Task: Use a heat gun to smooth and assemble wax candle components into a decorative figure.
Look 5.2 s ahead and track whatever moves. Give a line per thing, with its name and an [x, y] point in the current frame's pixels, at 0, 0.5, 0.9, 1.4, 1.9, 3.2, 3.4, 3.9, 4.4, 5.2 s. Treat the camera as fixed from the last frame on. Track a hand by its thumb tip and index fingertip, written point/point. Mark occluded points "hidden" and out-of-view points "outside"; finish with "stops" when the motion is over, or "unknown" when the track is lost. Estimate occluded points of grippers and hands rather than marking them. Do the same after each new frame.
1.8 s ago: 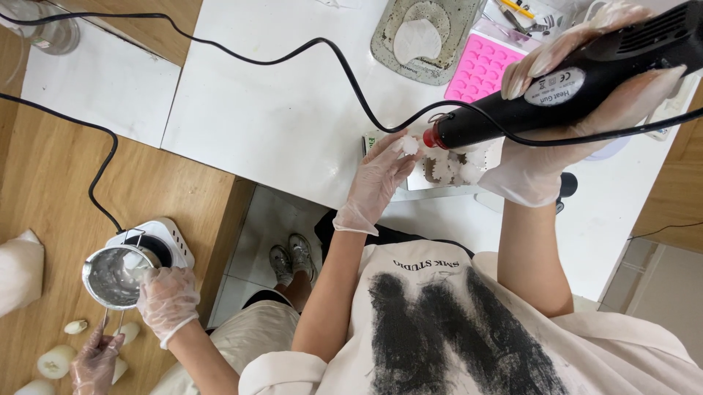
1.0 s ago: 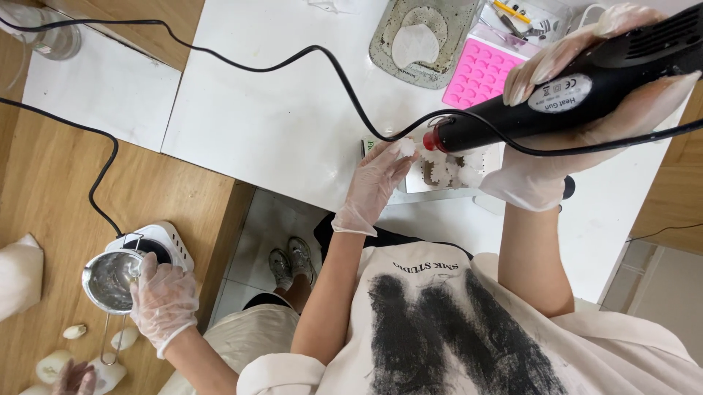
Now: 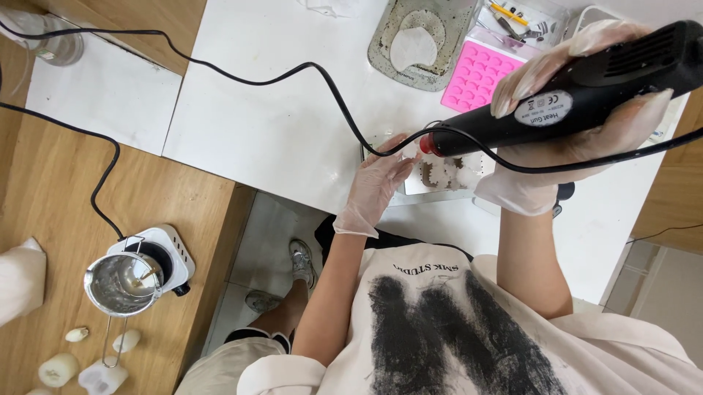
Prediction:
black heat gun with red nozzle: [560, 104] [574, 102] [580, 108] [587, 108] [581, 107] [410, 74] [405, 76] [400, 77] stops
small white wax flower: [410, 149] hidden hidden hidden hidden [414, 169] [414, 167] [415, 168] [414, 165] [410, 165]
left hand: [396, 153]/[404, 137] [423, 161]/[424, 144] [429, 181]/[438, 167] [438, 178]/[439, 167] [435, 179]/[439, 168] [435, 177]/[390, 136] [436, 176]/[392, 133] [438, 177]/[392, 134] [440, 174]/[394, 146] [436, 174]/[408, 154]
right hand: [650, 105]/[583, 63] [673, 99]/[602, 62] [667, 116]/[620, 70] [670, 114]/[619, 65] [659, 110]/[604, 74] outside/[394, 25] [394, 13]/[392, 44] [380, 9]/[378, 41] [379, 12]/[376, 47] [381, 14]/[378, 53]

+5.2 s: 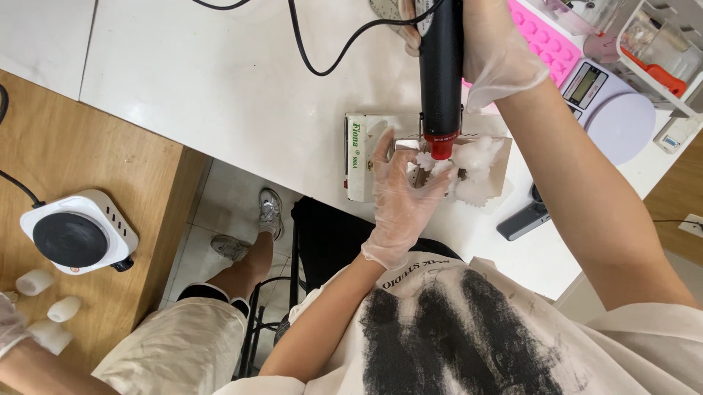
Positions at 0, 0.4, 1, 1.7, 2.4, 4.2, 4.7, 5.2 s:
black heat gun with red nozzle: [440, 57] [435, 60] [432, 61] [436, 62] [436, 62] hidden [616, 142] [463, 318]
white and green Fiona box: [423, 158] [423, 158] [423, 158] [423, 158] [423, 158] [420, 161] [421, 169] [431, 171]
left hand: [453, 176]/[426, 150] [454, 177]/[423, 151] [454, 177]/[424, 153] [456, 178]/[426, 154] [455, 178]/[427, 150] [448, 180]/[416, 156] [436, 181]/[416, 159] [432, 167]/[411, 160]

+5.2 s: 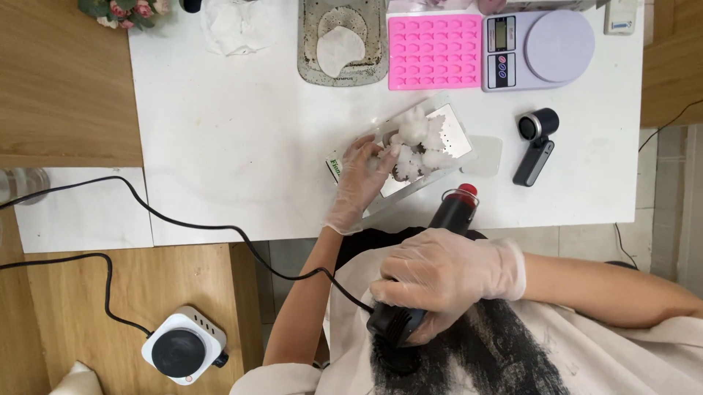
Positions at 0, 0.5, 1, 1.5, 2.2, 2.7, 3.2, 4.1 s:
black heat gun with red nozzle: [423, 269] [401, 277] [406, 274] [409, 274] [404, 275] [406, 277] [404, 277] [326, 268]
left hand: [394, 154]/[380, 155] [407, 155]/[385, 156] [405, 157]/[384, 157] [406, 156]/[383, 156] [406, 156]/[383, 157] [407, 160]/[382, 158] [403, 154]/[383, 159] [347, 150]/[352, 155]
right hand: [406, 337]/[384, 289] [386, 350]/[361, 301] [391, 344]/[370, 297] [395, 343]/[371, 296] [391, 340]/[364, 291] [390, 342]/[366, 293] [390, 343]/[365, 292] [302, 362]/[286, 297]

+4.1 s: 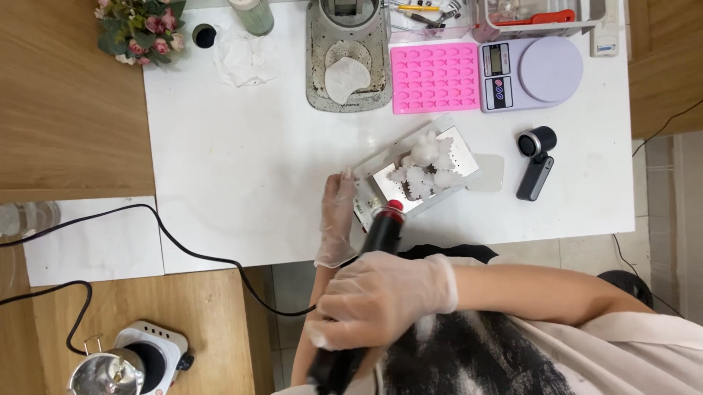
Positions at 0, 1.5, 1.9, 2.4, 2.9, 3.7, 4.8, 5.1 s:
black heat gun with red nozzle: [360, 291] [274, 162] [273, 156] [278, 146] stops
small round white wax piece: hidden hidden hidden hidden hidden hidden [539, 67] [551, 59]
white and green Fiona box: [410, 176] [410, 176] [410, 176] [410, 176] [410, 176] [398, 165] stops
shiny perforated metal plate: [426, 170] [426, 170] [426, 170] [426, 170] [426, 170] [412, 161] [419, 163] [419, 163]
left hand: [357, 174]/[360, 177] [330, 208]/[312, 181] [325, 201]/[315, 181] [305, 206]/[317, 208] [341, 242]/[343, 239] [362, 245]/[353, 246] [371, 233]/[362, 235] [375, 229]/[364, 231]
right hand: [347, 384]/[326, 323] [258, 200]/[246, 173] [253, 182]/[237, 160] [454, 331]/[420, 297] [553, 198]/[540, 181] [456, 150]/[451, 125] [548, 78]/[559, 62] [562, 69]/[578, 49]

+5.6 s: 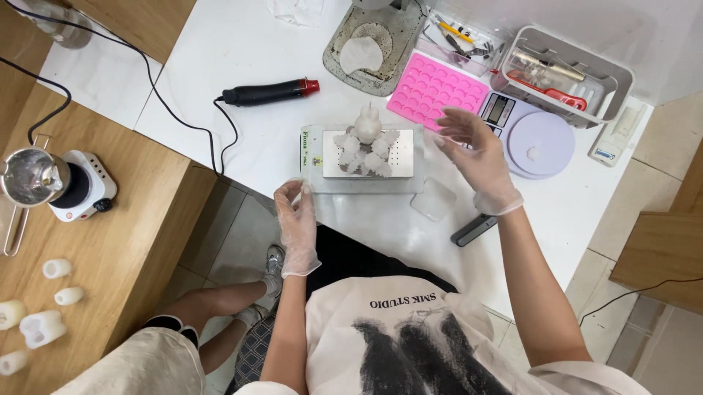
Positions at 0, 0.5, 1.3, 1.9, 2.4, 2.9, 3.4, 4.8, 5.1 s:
white wax figure: [366, 142] [367, 147] [362, 154] [370, 147] [448, 151] [534, 155] [569, 153] [562, 145] [562, 145]
grey-brown square block with recess: hidden hidden hidden [348, 166] [363, 165] [369, 157] [394, 146] [394, 146] [380, 151]
left hand: [308, 189]/[297, 183] [314, 180]/[302, 169] [314, 170]/[309, 163] [317, 163]/[322, 159] [359, 171]/[342, 159] [365, 168]/[346, 157] [358, 170]/[337, 167] [351, 168]/[348, 157] [360, 176]/[354, 150]
right hand: [439, 140]/[448, 110] [366, 149]/[371, 122] [358, 154]/[370, 131] [369, 146]/[385, 115] [452, 144]/[470, 130] [547, 152]/[564, 146] [589, 143]/[601, 147] [598, 216]/[601, 215] [434, 182]/[434, 167]

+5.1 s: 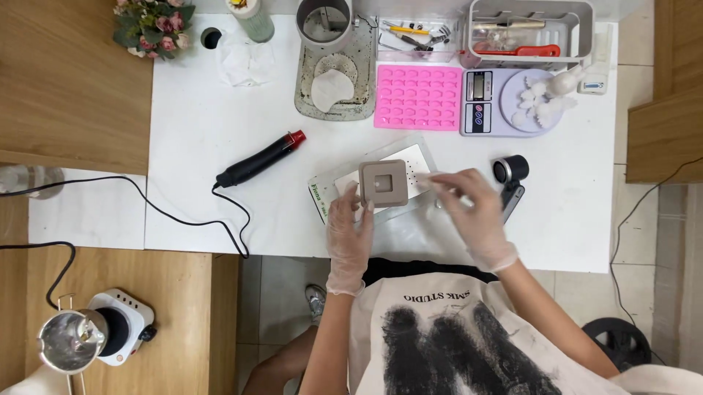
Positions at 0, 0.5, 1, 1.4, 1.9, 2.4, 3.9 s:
grey-brown square block with recess: [383, 183] [368, 187] [369, 187] [371, 186] [377, 184] [381, 181] [386, 184]
left hand: [368, 205]/[354, 184] [370, 216]/[352, 183] [376, 218]/[355, 180] [387, 218]/[357, 178] [389, 210]/[356, 173] [388, 207]/[356, 169] [395, 205]/[380, 177]
right hand: [443, 190]/[438, 176] [365, 197]/[373, 187] [375, 193]/[379, 189] [385, 193]/[385, 183] [384, 191]/[385, 182] [386, 185]/[388, 180] [398, 184]/[400, 181]

